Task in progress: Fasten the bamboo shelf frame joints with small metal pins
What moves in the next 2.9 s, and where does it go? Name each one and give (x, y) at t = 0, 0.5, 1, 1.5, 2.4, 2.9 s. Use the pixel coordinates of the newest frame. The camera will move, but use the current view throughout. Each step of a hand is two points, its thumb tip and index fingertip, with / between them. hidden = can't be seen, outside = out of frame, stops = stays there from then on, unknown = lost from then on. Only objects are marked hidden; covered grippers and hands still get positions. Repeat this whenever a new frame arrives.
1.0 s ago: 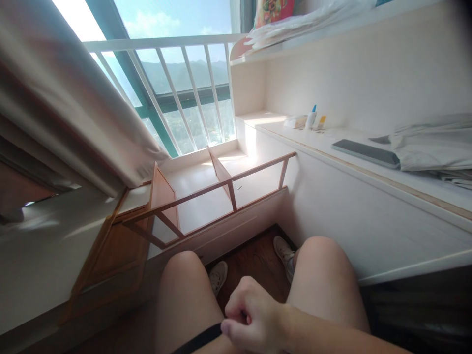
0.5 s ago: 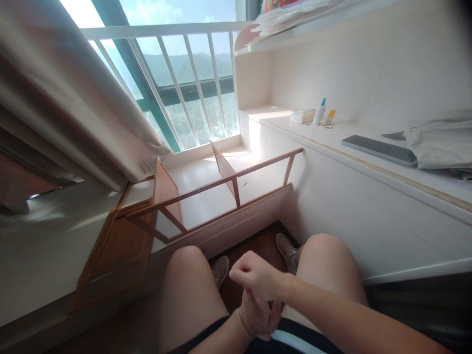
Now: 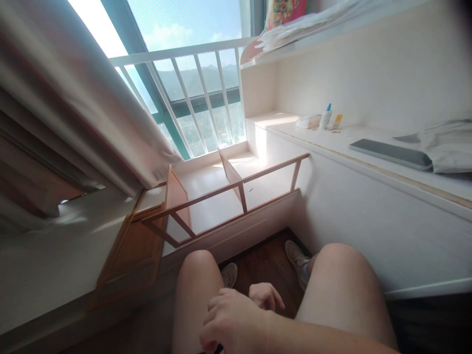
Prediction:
left hand: (249, 276)/(255, 294) (254, 226)/(254, 243) (241, 177)/(247, 176) (236, 183)/(246, 177) (240, 182)/(246, 177) (240, 182)/(246, 177)

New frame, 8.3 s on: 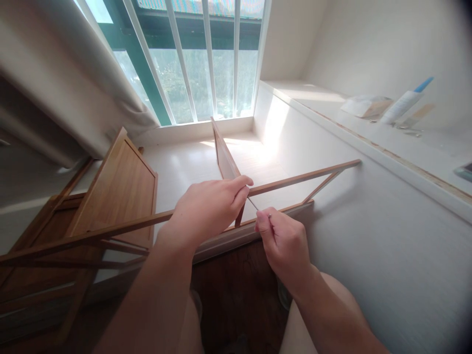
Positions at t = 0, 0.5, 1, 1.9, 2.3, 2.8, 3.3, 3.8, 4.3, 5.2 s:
right hand: (260, 217)/(263, 233) (257, 218)/(270, 239) (252, 216)/(263, 239) (253, 211)/(257, 240) (259, 218)/(258, 243) (256, 219)/(265, 239) (256, 220)/(265, 240) (257, 218)/(260, 244) (262, 214)/(260, 242) (262, 218)/(262, 246)

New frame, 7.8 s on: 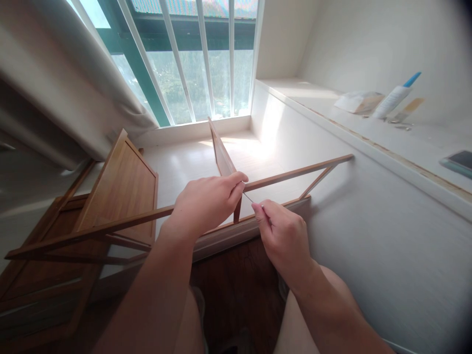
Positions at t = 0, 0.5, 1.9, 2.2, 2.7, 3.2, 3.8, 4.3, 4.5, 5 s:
right hand: (257, 209)/(264, 227) (256, 209)/(264, 228) (248, 211)/(256, 235) (250, 208)/(252, 235) (254, 204)/(251, 237) (250, 210)/(254, 237) (249, 209)/(260, 233) (251, 208)/(266, 228) stops

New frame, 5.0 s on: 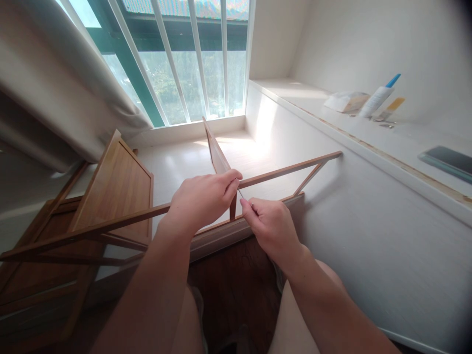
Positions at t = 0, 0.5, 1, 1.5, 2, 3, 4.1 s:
right hand: (244, 203)/(259, 223) (243, 202)/(249, 230) (243, 204)/(250, 228) (247, 204)/(259, 224) (244, 204)/(257, 224) (248, 204)/(258, 220) (243, 202)/(251, 224)

